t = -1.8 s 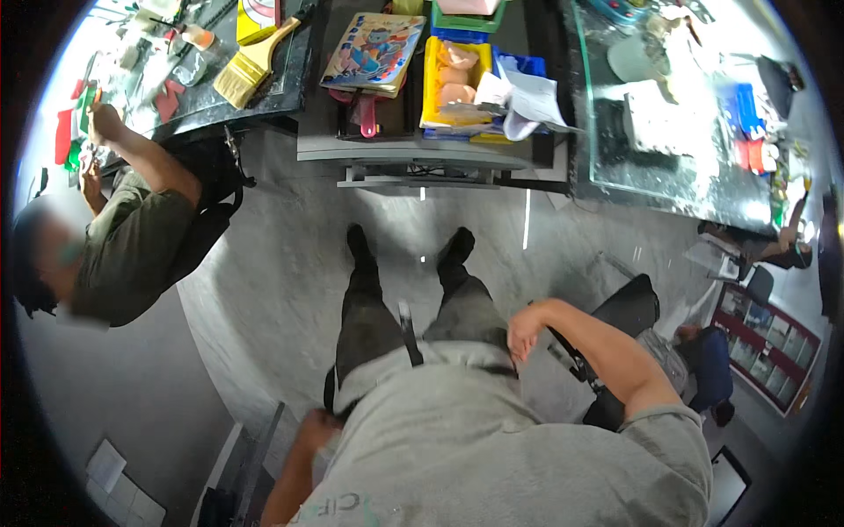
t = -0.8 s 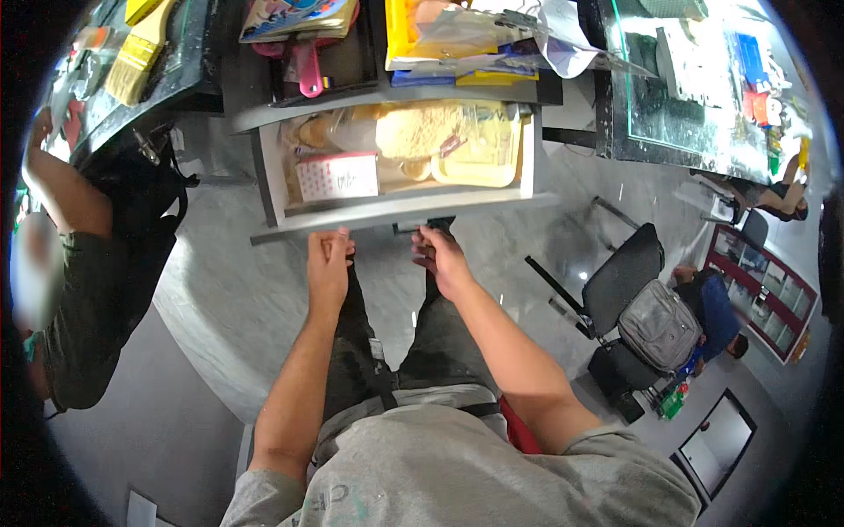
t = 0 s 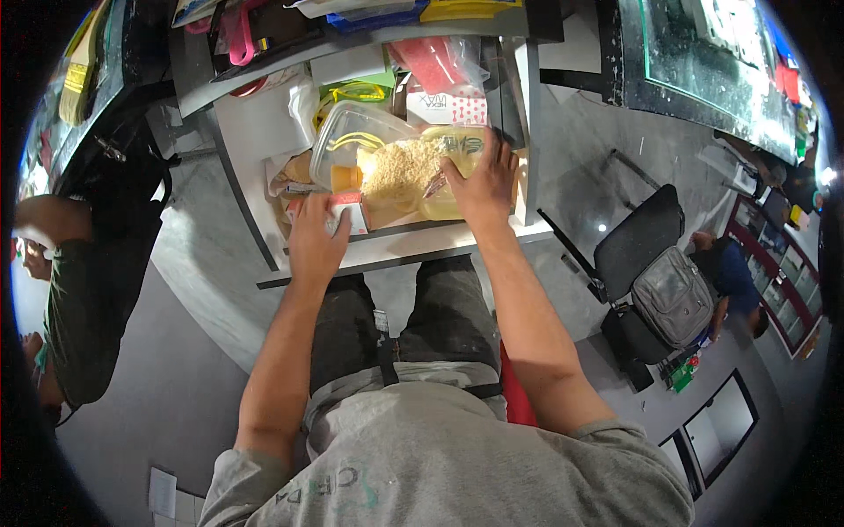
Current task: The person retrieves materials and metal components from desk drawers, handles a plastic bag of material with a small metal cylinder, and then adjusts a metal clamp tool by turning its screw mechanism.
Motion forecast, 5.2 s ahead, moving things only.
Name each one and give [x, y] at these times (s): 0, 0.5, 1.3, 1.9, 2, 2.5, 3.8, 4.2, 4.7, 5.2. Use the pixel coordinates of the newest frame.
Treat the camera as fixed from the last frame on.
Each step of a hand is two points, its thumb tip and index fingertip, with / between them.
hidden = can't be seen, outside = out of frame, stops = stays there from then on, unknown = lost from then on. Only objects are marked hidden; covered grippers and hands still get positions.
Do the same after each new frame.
grey drawer with food tubs and packets: [382, 165] [382, 165] [382, 165] [382, 165] [382, 165] [382, 165] [382, 165] [376, 163] [355, 105] [371, 49]
zip bag of yellow granules: [411, 169] [425, 174] [491, 140] [675, 80] [673, 70] [680, 71] stops
yellow lidded tub: [455, 171] [455, 171] [466, 173] [471, 174] [469, 174] [465, 185] [465, 195] [463, 189] [451, 70] hidden
left hand: [350, 214]/[333, 201] [422, 208]/[406, 143] [467, 206]/[459, 150] [451, 190]/[425, 138] [454, 175]/[423, 133] [430, 181]/[414, 173] [421, 180]/[412, 178] [412, 190]/[381, 166] [350, 304]/[320, 293] [362, 304]/[324, 312]
right hand: [444, 163]/[484, 131] [448, 176]/[479, 152] [499, 169]/[488, 120] [683, 61]/[703, 44] [691, 52]/[732, 48] [496, 120]/[513, 82] [550, 217]/[562, 203] [478, 241]/[471, 243] [466, 151]/[460, 151] [399, 64]/[383, 65]

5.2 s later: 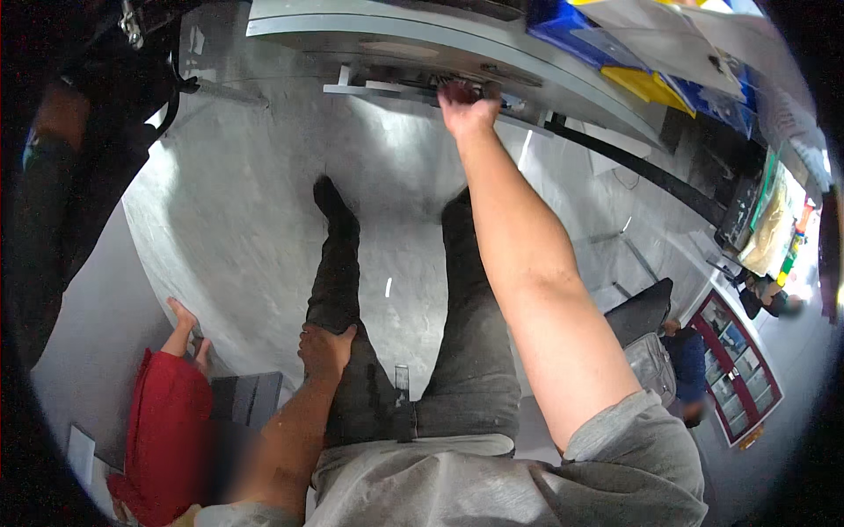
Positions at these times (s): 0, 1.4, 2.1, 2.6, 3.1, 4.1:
grey drawer with white boxes: [442, 95] [442, 168] stops
small metal cylinder: hidden hidden [449, 198] [472, 213] [410, 254] [429, 239]
left hand: [354, 332]/[305, 328] outside/[539, 482] [362, 450]/[443, 427] [387, 310]/[396, 305] [394, 240]/[417, 238] [415, 243]/[432, 236]
right hand: [481, 84]/[463, 78] [512, 179]/[521, 164] [446, 200]/[452, 195] [467, 208]/[471, 206] [424, 259]/[420, 251] [466, 239]/[461, 230]

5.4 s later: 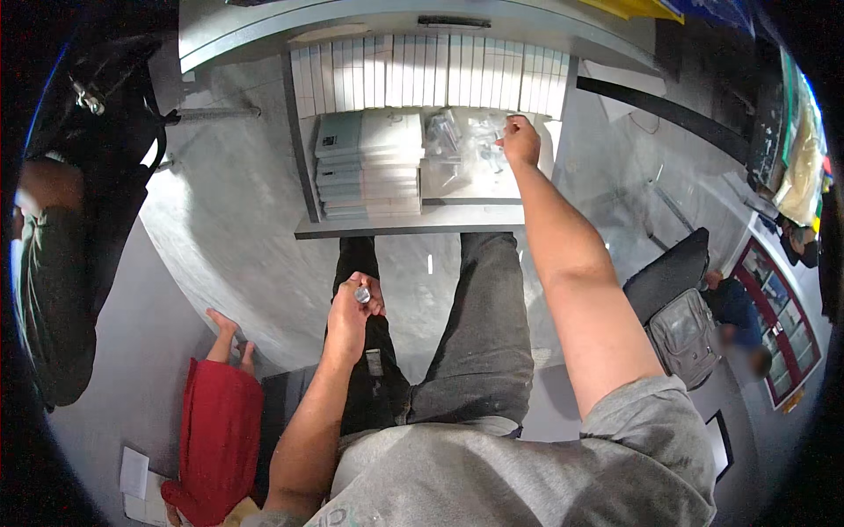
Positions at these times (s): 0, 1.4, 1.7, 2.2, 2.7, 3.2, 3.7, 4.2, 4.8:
small metal cylinder: [361, 294] [366, 296] [359, 299] [361, 302] hidden hidden hidden [438, 186] [444, 184]
clear bag of metal cylinders: [487, 148] [495, 144] [493, 153] [480, 162] [487, 156] [487, 156] [490, 172] [466, 202] [477, 186]
left hand: [357, 274]/[369, 285] [368, 277]/[373, 295] [359, 280]/[365, 295] [364, 282]/[370, 297] [365, 283]/[371, 296] [366, 290]/[370, 297] [380, 276]/[379, 283] [475, 217]/[448, 183] [472, 215]/[451, 179]
right hand: [508, 128]/[505, 121] [513, 126]/[500, 136] [511, 138]/[510, 138] [496, 147]/[492, 153] [522, 160]/[530, 149] [517, 182]/[525, 154] [510, 182]/[512, 173] [487, 238]/[488, 229] [516, 196]/[512, 187]

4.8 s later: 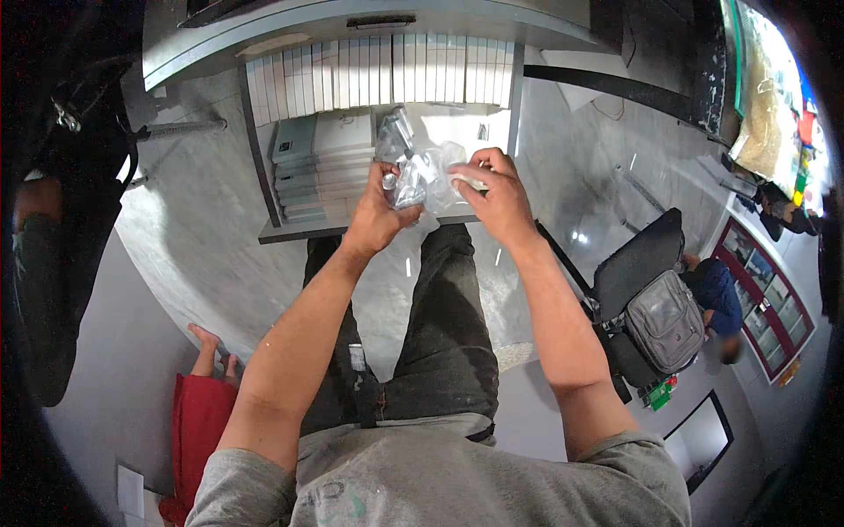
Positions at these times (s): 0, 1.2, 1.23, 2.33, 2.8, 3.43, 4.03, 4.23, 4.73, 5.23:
zip bag of yellow granules: [762, 125] [762, 125] [762, 125] [762, 125] [762, 125] [762, 125] [762, 125] [762, 125] [730, 78] hidden
small metal cylinder: [389, 180] hidden hidden [414, 309] [353, 237] [352, 152] [465, 129] [592, 130] [772, 100] hidden
small metal cylinder: hidden [511, 187] [507, 190] [467, 296] [387, 247] [364, 107] [732, 126] hidden hidden hidden
clear bag of metal cylinders: [422, 179] [392, 148] [396, 146] hidden hidden hidden hidden hidden hidden hidden
left hand: [419, 209]/[396, 175] [438, 191]/[409, 158] [443, 192]/[413, 160] [462, 318]/[420, 299] [410, 261]/[353, 205] [409, 203]/[374, 95] [535, 171]/[474, 123] [644, 174]/[589, 121] [799, 129]/[755, 108] unknown
right hand: [460, 185]/[455, 176] [507, 193]/[512, 181] [507, 197]/[512, 185] [501, 311]/[481, 285] [413, 270]/[407, 221] [342, 142]/[366, 81] [749, 96]/[730, 75] unknown

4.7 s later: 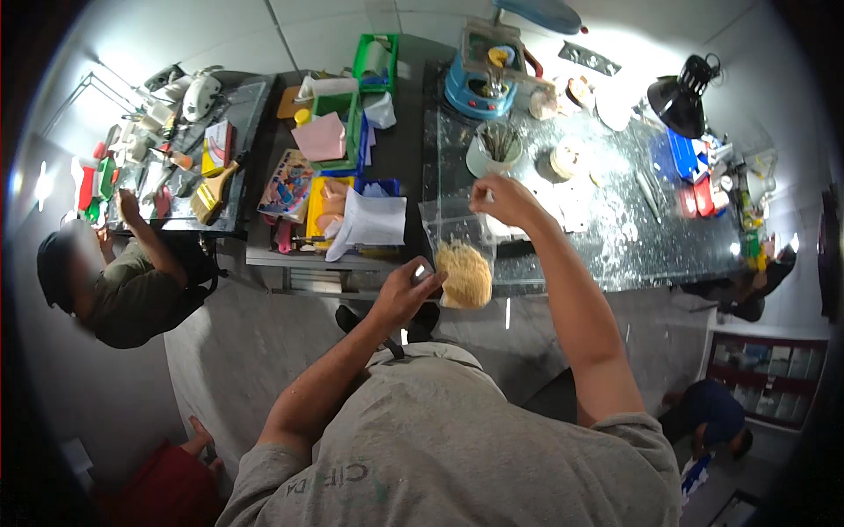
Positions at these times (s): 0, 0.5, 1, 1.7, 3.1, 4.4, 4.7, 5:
zip bag of yellow granules: [462, 261] [461, 231] [451, 229] [462, 252] [505, 261] [515, 267] [496, 257] [501, 258]
left hand: [443, 270]/[431, 277] [451, 221]/[460, 247] [448, 233]/[442, 241] [469, 241]/[466, 251] [514, 304]/[493, 212] [515, 299]/[513, 222] [495, 295]/[497, 224] [497, 277]/[497, 229]
right hand: [474, 210]/[479, 201] [487, 245]/[487, 239] [453, 254]/[472, 262] [485, 256]/[475, 254] [518, 261]/[515, 242] [515, 268]/[511, 261] [509, 257]/[512, 250] [516, 265]/[512, 260]

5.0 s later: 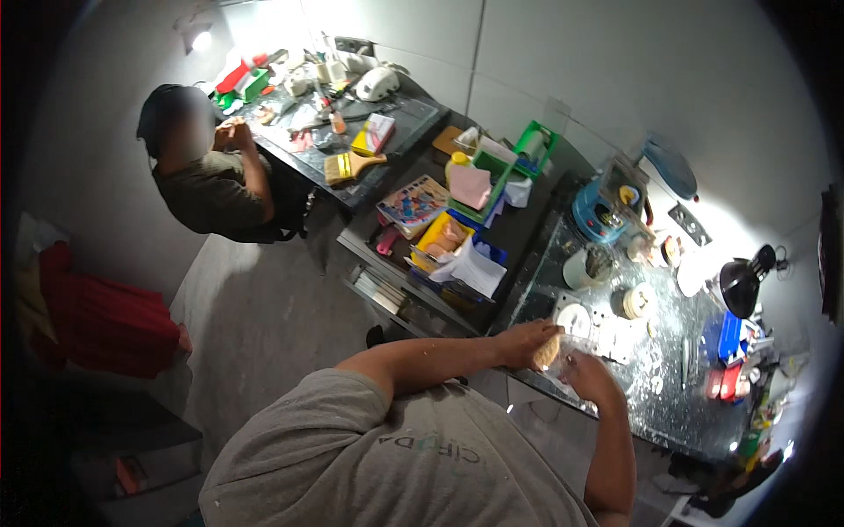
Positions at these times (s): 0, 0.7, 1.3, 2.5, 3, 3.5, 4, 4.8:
zip bag of yellow granules: [553, 353] [548, 344] [540, 341] [538, 347] [540, 346] [538, 346] [539, 346] [541, 363]
left hand: [541, 367]/[563, 327] [522, 352]/[559, 319] [515, 350]/[549, 316] [520, 353]/[551, 320] [517, 353]/[550, 320] [520, 352]/[548, 319] [517, 352]/[550, 319] [517, 360]/[543, 329]
right hand: [564, 362]/[562, 357] [554, 356]/[558, 347] [544, 354]/[546, 343] [546, 357]/[545, 339] [546, 356]/[544, 337] [545, 355]/[543, 339] [545, 359]/[547, 344] [550, 381]/[544, 363]

